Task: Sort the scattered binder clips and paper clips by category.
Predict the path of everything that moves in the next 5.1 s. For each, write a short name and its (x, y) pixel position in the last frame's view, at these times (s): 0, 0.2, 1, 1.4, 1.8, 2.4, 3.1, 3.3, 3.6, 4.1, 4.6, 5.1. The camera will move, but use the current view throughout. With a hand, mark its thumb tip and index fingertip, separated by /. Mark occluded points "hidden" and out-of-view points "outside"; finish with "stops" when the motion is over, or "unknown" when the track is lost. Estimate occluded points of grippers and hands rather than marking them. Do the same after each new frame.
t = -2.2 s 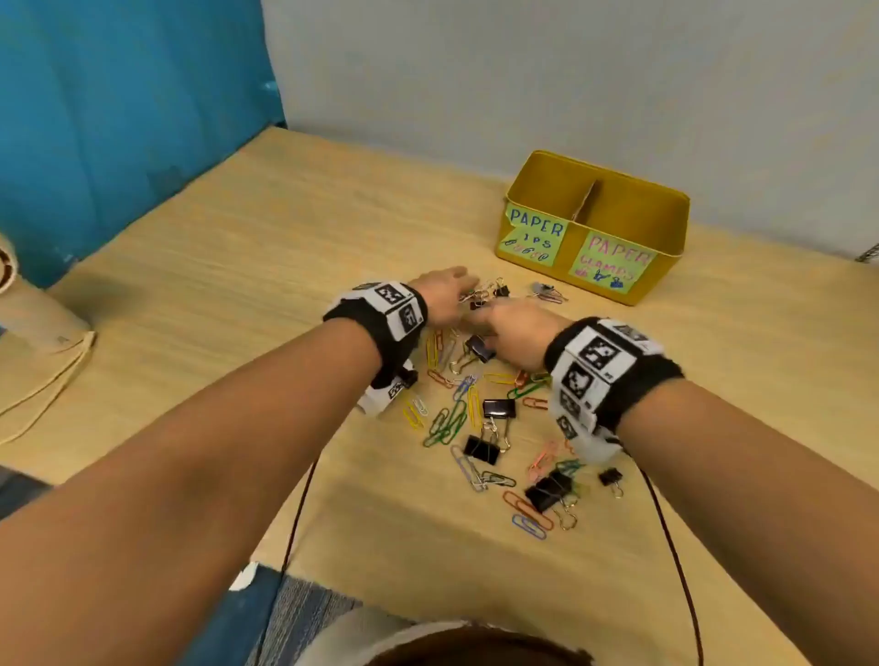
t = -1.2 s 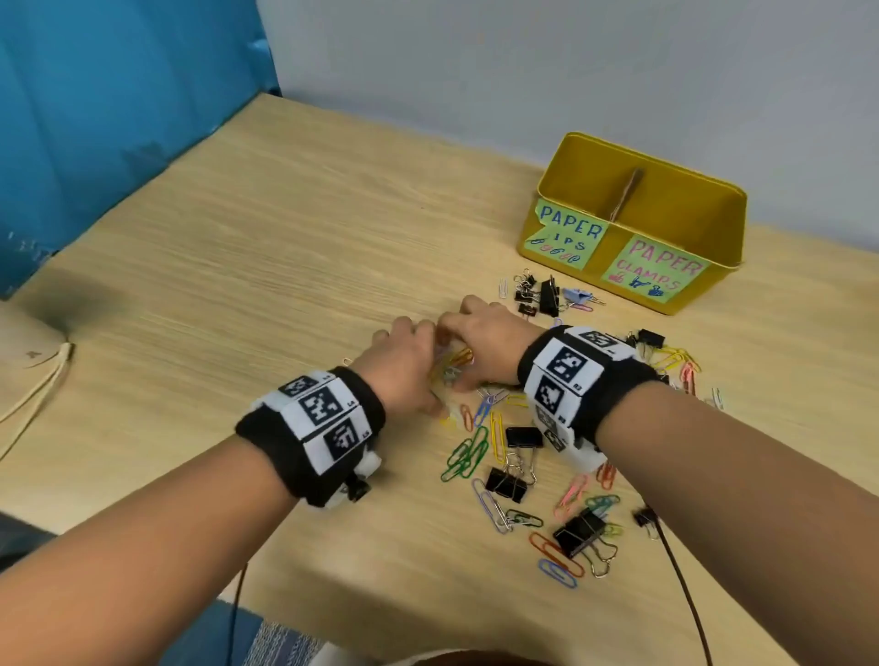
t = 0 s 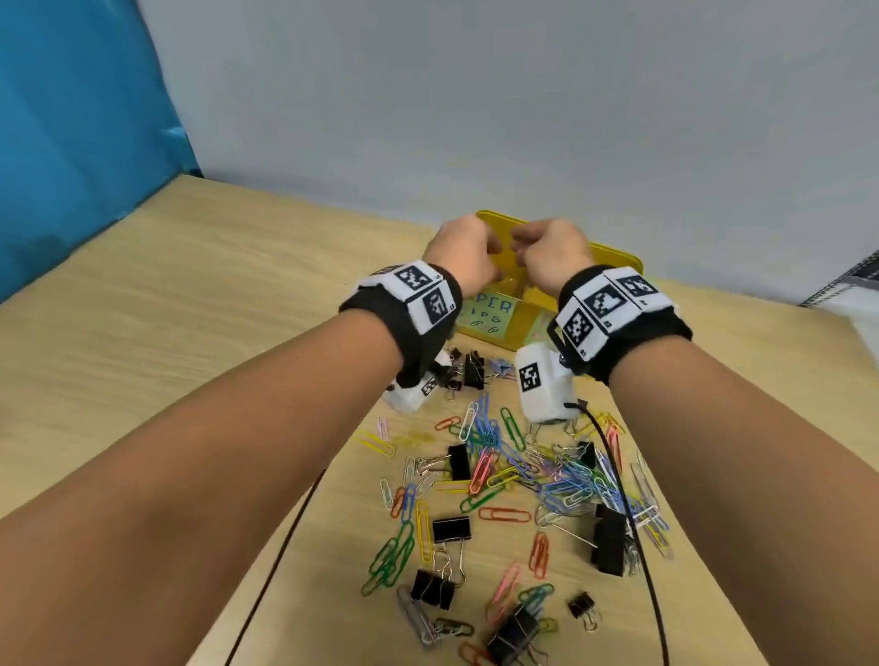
medium black binder clip: (459, 461) (459, 461) (459, 461) (459, 461) (459, 461) (459, 461) (459, 461) (459, 461) (459, 461) (387, 441) (423, 412) (418, 376)
tiny black binder clip: (453, 364) (453, 364) (453, 364) (455, 411) (443, 414) (441, 420) (383, 410) (354, 406) stops
bunch of coloured paper clips: (515, 467) (515, 467) (515, 467) (515, 467) (515, 467) (515, 467) (515, 467) (484, 474) (489, 488) (469, 510) stops
left hand: (504, 266)/(498, 245) (487, 282)/(471, 276) (414, 434)/(422, 418) (450, 417)/(468, 362) (441, 462)/(437, 392) (435, 417)/(447, 397) (437, 360)/(438, 338) (443, 453)/(461, 416) (436, 523)/(461, 457) (413, 519)/(422, 439) (397, 471)/(391, 400) (420, 528)/(415, 441)
right hand: (525, 248)/(506, 233) (501, 306)/(485, 316) (495, 388)/(475, 386) (493, 387)/(472, 380) (506, 393)/(464, 356) (514, 379)/(493, 384) (520, 410)/(466, 403) (499, 430)/(452, 432) (512, 444)/(469, 458) (499, 451)/(447, 433) (465, 450)/(406, 420) (471, 422)/(441, 397)

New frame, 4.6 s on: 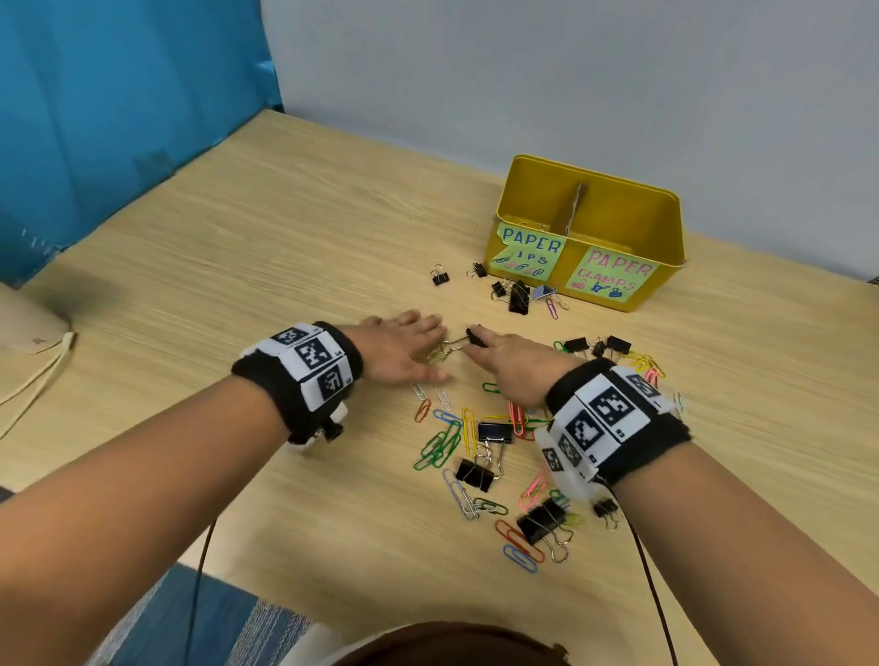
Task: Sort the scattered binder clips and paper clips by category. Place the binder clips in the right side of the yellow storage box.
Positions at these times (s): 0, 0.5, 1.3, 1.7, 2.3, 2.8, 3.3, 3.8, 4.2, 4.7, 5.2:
medium black binder clip: (474, 336) (473, 303) stops
glossy black binder clip: (494, 433) (494, 433) (493, 424) (481, 423) (494, 327) (487, 331) stops
medium black binder clip: (475, 475) (475, 475) (469, 417) (440, 249) stops
light blue binder clip: (540, 293) (540, 293) (540, 293) (540, 293) (540, 293) (540, 293) (540, 293) (566, 314) (563, 299) stops
small black binder clip: (574, 345) (574, 345) (574, 345) (574, 345) (574, 345) (574, 345) (574, 345) (554, 360) (568, 318) stops
small black binder clip: (618, 345) (618, 345) (618, 345) (618, 345) hidden hidden hidden hidden hidden (605, 331) (601, 314)
bunch of coloured paper clips: (508, 419) (508, 419) (508, 419) (508, 419) (485, 414) (516, 433) (516, 433) (516, 433) (519, 433) (540, 430) (544, 425)
left hand: (451, 376)/(447, 321) (468, 423)/(467, 357) (483, 397)/(481, 402) (424, 345)/(436, 312) (434, 416)/(457, 384) (380, 356)/(394, 332) (467, 399)/(491, 397) (477, 369)/(515, 342) (499, 393)/(519, 395) (573, 387)/(614, 363) (574, 384)/(604, 361)
right hand: (512, 368)/(459, 341) (519, 345)/(492, 325) (492, 408)/(492, 403) (488, 439)/(484, 411) (516, 320)/(509, 323) (582, 357)/(558, 350) (580, 330)/(555, 318) (561, 354)/(527, 346) (588, 316)/(566, 317) (651, 341)/(616, 333) (656, 368)/(625, 348)

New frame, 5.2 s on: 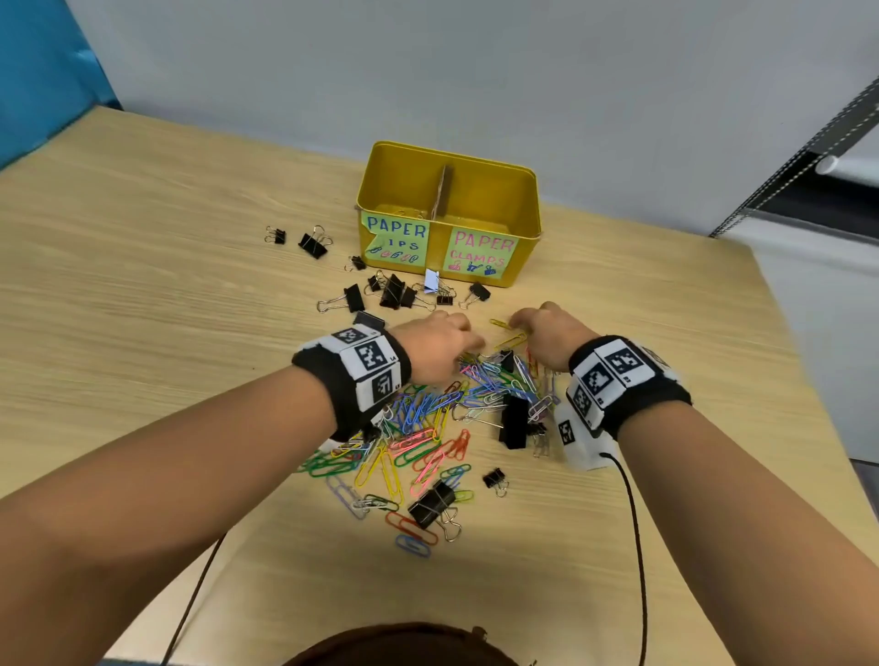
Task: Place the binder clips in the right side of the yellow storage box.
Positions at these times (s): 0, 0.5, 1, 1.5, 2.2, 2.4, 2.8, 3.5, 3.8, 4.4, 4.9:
large black binder clip: (515, 422) (515, 422) (515, 422) (515, 422) (515, 422) (515, 422) (529, 423) (490, 339) (453, 345) (491, 323) (491, 323)
small black binder clip: (507, 361) (497, 363) (473, 346) (469, 336) (398, 329) stops
bunch of coloured paper clips: (437, 409) (437, 414) (433, 423) (433, 423) (433, 427) (438, 430) (435, 440) (416, 439) (416, 439) (421, 446) (433, 442)
left hand: (458, 364)/(487, 338) (479, 396)/(497, 337) (469, 394)/(471, 363) (476, 398)/(472, 335) (437, 412)/(438, 378) (456, 434)/(492, 362) (442, 463)/(473, 385) (453, 418)/(433, 332) (448, 410)/(426, 336) (431, 441)/(431, 405) (432, 472)/(439, 391)
right hand: (533, 337)/(508, 322) (499, 366)/(503, 355) (493, 321)/(496, 326) (543, 332)/(532, 336) (495, 356)/(472, 364) (487, 394)/(507, 387) (505, 416)/(510, 396) (506, 350)/(487, 333) (486, 346)/(450, 314) (483, 366)/(447, 338) (512, 393)/(488, 384)

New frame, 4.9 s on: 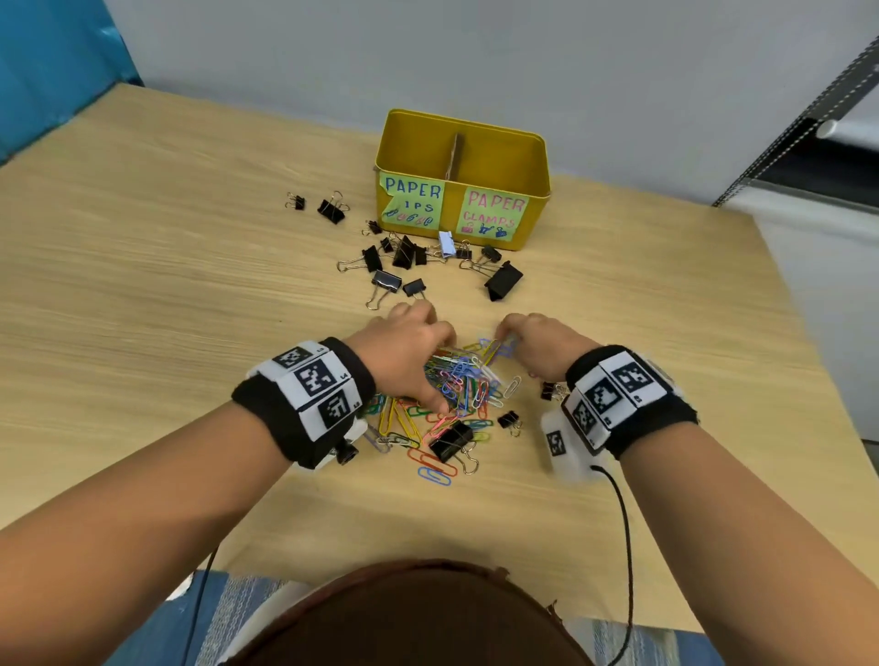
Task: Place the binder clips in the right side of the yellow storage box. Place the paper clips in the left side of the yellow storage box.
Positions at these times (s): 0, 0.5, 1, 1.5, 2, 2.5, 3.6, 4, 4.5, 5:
large black binder clip: (450, 441) (460, 429) (501, 452) (490, 461) stops
small black binder clip: (508, 419) (540, 414) (571, 410) (562, 411) stops
bunch of coloured paper clips: (450, 387) (432, 366) (418, 371) (416, 366) (465, 383) (459, 378) (432, 367) (438, 332) (438, 87) (423, 168)
left hand: (450, 411)/(455, 341) (457, 463)/(482, 422) (505, 491)/(522, 435) (476, 452)/(489, 427) (455, 413)/(464, 383) (452, 428)/(438, 408) (400, 366)/(412, 341) (399, 331)/(402, 320) (423, 115)/(423, 89) (408, 136)/(414, 113)
right hand: (524, 343)/(501, 338) (491, 427)/(514, 404) (573, 413)/(563, 393) (540, 382)/(529, 368) (562, 388)/(554, 383) (470, 379)/(477, 371) (449, 363)/(443, 350) (468, 335)/(462, 325) (457, 93)/(459, 76) (447, 129)/(442, 123)

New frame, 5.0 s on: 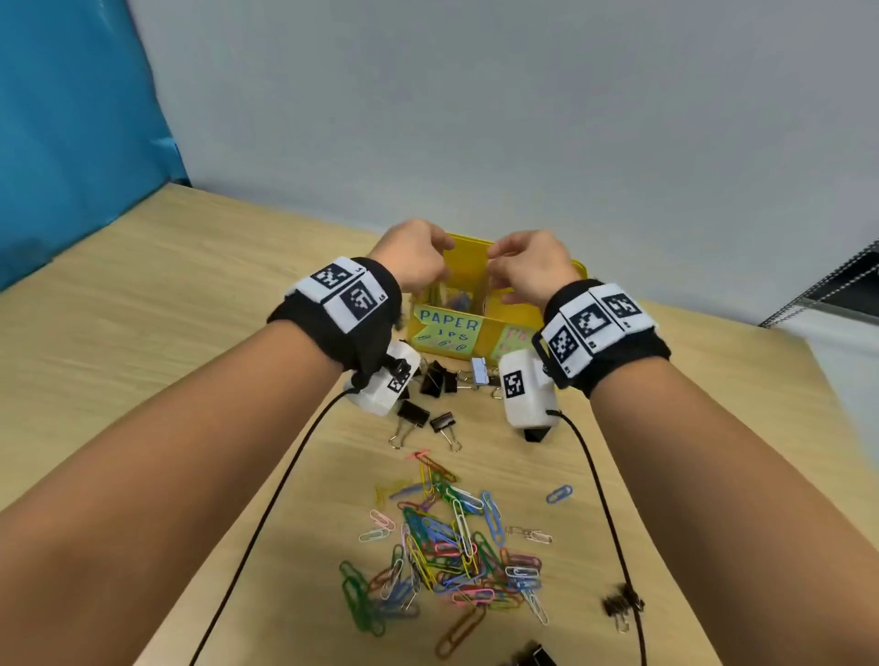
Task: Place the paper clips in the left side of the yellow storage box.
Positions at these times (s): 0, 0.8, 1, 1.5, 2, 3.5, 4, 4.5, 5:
bunch of coloured paper clips: (450, 547) (450, 547) (455, 546) (445, 513) (475, 437) hidden hidden hidden hidden
bunch of coloured paper clips: hidden hidden hidden hidden (444, 551) (456, 568) (442, 571) (457, 561) (443, 539)
left hand: (448, 269)/(455, 242) (376, 604)/(419, 478) (395, 605)/(440, 494) (412, 521)/(421, 491) (422, 458)/(425, 453) (411, 530)/(454, 504) (396, 580)/(411, 528) (456, 630)/(419, 533) (427, 571)/(427, 494)
right hand: (489, 263)/(484, 257) (518, 519)/(525, 469) (481, 596)/(486, 511) (458, 535)/(452, 487) (500, 449)/(496, 440) (499, 530)/(469, 525) (486, 587)/(471, 542) (510, 574)/(505, 550) (445, 587)/(450, 491)

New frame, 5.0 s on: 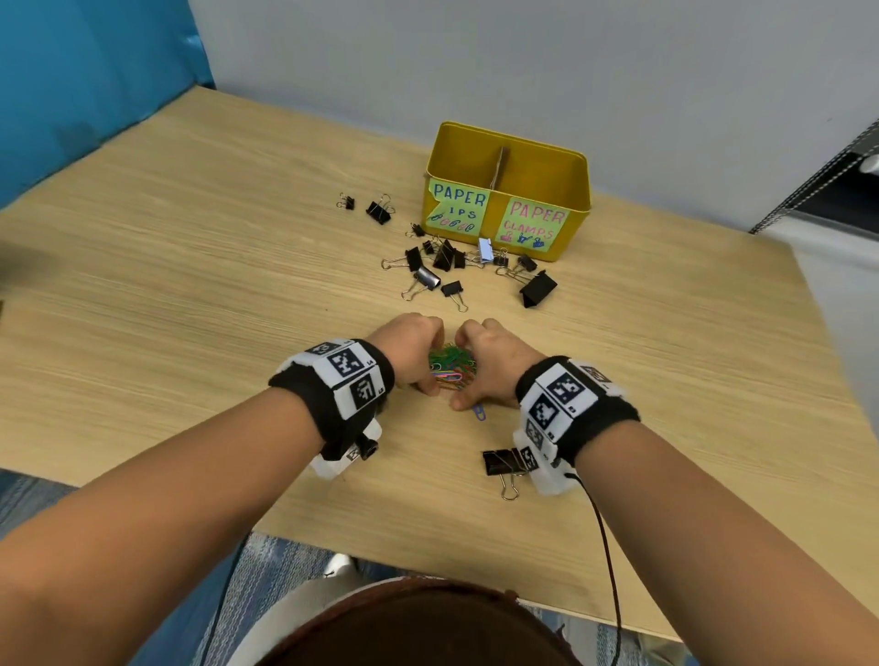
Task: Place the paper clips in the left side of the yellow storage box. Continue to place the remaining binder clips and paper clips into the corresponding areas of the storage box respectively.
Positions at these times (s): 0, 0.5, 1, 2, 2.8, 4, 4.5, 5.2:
bunch of coloured paper clips: (452, 367) (458, 346) (497, 125) hidden hidden hidden hidden hidden
small bunch of coloured paper clips: hidden hidden (457, 370) (457, 370) (452, 360) (480, 143) hidden hidden
left hand: (438, 393)/(438, 342) (422, 345)/(431, 338) (460, 143)/(462, 123) (417, 358)/(443, 341) (443, 367)/(439, 336) (466, 127)/(461, 120) (457, 189)/(453, 195) (430, 346)/(435, 346)
right hand: (452, 405)/(457, 342) (482, 351)/(475, 339) (501, 143)/(502, 124) (530, 375)/(517, 374) (453, 384)/(458, 337) (497, 133)/(497, 134) (481, 192)/(472, 190) (467, 357)/(470, 350)

